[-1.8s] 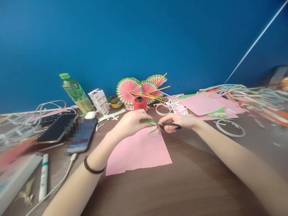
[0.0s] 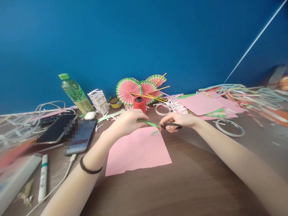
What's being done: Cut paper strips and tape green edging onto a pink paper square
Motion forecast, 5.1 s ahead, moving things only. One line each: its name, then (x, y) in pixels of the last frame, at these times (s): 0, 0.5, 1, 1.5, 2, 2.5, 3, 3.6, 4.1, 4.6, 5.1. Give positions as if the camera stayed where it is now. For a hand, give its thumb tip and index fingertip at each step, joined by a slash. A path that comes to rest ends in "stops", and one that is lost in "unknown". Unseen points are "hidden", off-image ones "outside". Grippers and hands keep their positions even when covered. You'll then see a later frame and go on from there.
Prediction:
black-handled scissors: (165, 124) (161, 120) (159, 120) (160, 121) (161, 121) (160, 120) (165, 110) (168, 124) (167, 120) (168, 120) (171, 118)
thin green paper strip: (148, 122) (142, 111) (142, 111) (144, 114) (144, 113) (144, 113) (134, 108) (126, 125) (126, 121) (126, 112) (126, 116)
left hand: (148, 124)/(150, 122) (140, 111)/(140, 113) (140, 110)/(139, 112) (145, 114)/(144, 116) (144, 114)/(145, 117) (143, 114)/(144, 117) (123, 105)/(124, 107) (114, 119)/(114, 121) (117, 116)/(119, 119) (111, 108)/(112, 109) (114, 119)/(111, 123)
right hand: (165, 130)/(161, 132) (160, 123)/(158, 126) (157, 125)/(155, 127) (158, 125)/(154, 128) (159, 125)/(156, 128) (157, 124)/(156, 126) (164, 105)/(159, 111) (166, 130)/(169, 130) (171, 124)/(166, 122) (169, 118)/(163, 116) (154, 130)/(147, 128)

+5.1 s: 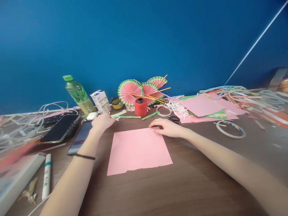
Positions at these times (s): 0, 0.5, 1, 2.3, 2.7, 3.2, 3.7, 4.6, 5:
black-handled scissors: (171, 119) (171, 119) (171, 119) (167, 122) (159, 123) stops
wide pale green paper strip: (118, 114) (116, 113) (107, 107) (123, 106) (127, 104) (128, 106) stops
left hand: (116, 119)/(113, 123) (107, 118)/(110, 115) (107, 110)/(107, 106) (126, 107)/(125, 107) (130, 105)/(129, 104) (130, 106)/(129, 106) stops
right hand: (155, 131)/(149, 129) (156, 130)/(150, 129) (156, 128)/(152, 129) (171, 128)/(165, 127) (158, 129)/(155, 127) (157, 130)/(152, 127) (155, 129)/(151, 126) stops

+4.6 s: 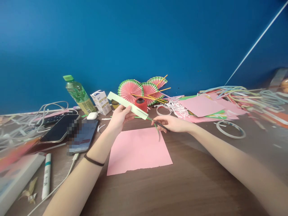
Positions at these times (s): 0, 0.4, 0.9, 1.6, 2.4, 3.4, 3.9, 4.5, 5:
wide pale green paper strip: (128, 106) (129, 106) (129, 106) (132, 108) (139, 111) (138, 111) (138, 111) (139, 112) (146, 117)
left hand: (132, 106)/(131, 106) (132, 106)/(131, 105) (132, 106)/(131, 107) (134, 109)/(133, 110) (142, 113)/(141, 115) (141, 113)/(139, 115) (141, 114)/(140, 114) (140, 112)/(141, 114) (147, 116)/(148, 118)

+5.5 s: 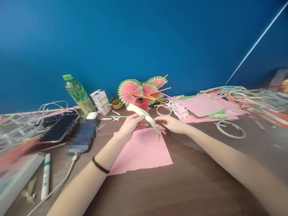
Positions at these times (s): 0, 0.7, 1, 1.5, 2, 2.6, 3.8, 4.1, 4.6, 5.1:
black-handled scissors: (157, 122) (157, 121) (157, 122) (157, 122) (157, 122) (157, 122) (155, 122) (155, 121) (157, 115) (162, 109)
wide pale green paper strip: (145, 116) (146, 117) (148, 118) (148, 119) (149, 122) (149, 121) (149, 122) (149, 124) (149, 123) (145, 122)
narrow pale green paper strip: hidden hidden hidden hidden hidden hidden hidden hidden (153, 111) (158, 107)
left hand: (147, 116)/(148, 117) (143, 113)/(144, 116) (147, 116)/(147, 118) (146, 115)/(146, 118) (145, 114)/(146, 116) (148, 116)/(148, 118) (148, 116)/(149, 118) (148, 116)/(149, 117) (148, 117)/(149, 117) (139, 113)/(138, 113)
right hand: (154, 127)/(149, 125) (154, 127)/(150, 125) (154, 127)/(151, 127) (154, 128)/(150, 125) (154, 128)/(152, 128) (154, 127)/(150, 126) (154, 127)/(152, 127) (153, 127)/(152, 126) (154, 122)/(155, 121) (159, 110)/(157, 113)

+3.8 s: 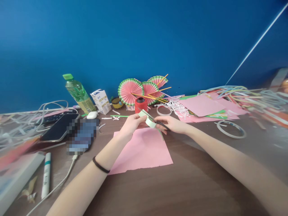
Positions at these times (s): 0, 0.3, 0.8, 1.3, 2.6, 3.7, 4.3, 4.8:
black-handled scissors: (156, 121) (155, 121) (157, 114) (162, 109) (160, 136) (159, 136) (158, 128) (158, 127)
wide pale green paper strip: (149, 122) (149, 123) (150, 123) (145, 121) (141, 127) (136, 118) (132, 112) (130, 111)
narrow pale green paper strip: hidden hidden (154, 111) (159, 106) (156, 115) stops
left hand: (149, 116)/(150, 118) (149, 116)/(150, 116) (149, 117)/(149, 117) (140, 113)/(138, 112) (139, 113)/(132, 111) (130, 111)/(121, 107) (124, 108)/(114, 106) (121, 107)/(112, 105)
right hand: (154, 127)/(152, 127) (154, 127)/(153, 126) (154, 121)/(155, 121) (160, 110)/(158, 113) (164, 142)/(158, 142) (161, 143)/(159, 144) (156, 132)/(155, 134) (156, 132)/(154, 132)

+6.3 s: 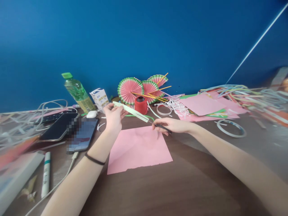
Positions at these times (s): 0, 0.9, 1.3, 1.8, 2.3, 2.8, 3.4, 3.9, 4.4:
wide pale green paper strip: (131, 110) (134, 110) (134, 110) (136, 110) (136, 109) (137, 110) (137, 109) (140, 111) (141, 111)
left hand: (122, 108)/(113, 105) (132, 107)/(130, 105) (134, 109)/(132, 104) (137, 111)/(135, 104) (139, 112)/(137, 104) (138, 112)/(135, 104) (139, 112)/(136, 104) (143, 115)/(141, 106) (143, 115)/(142, 106)

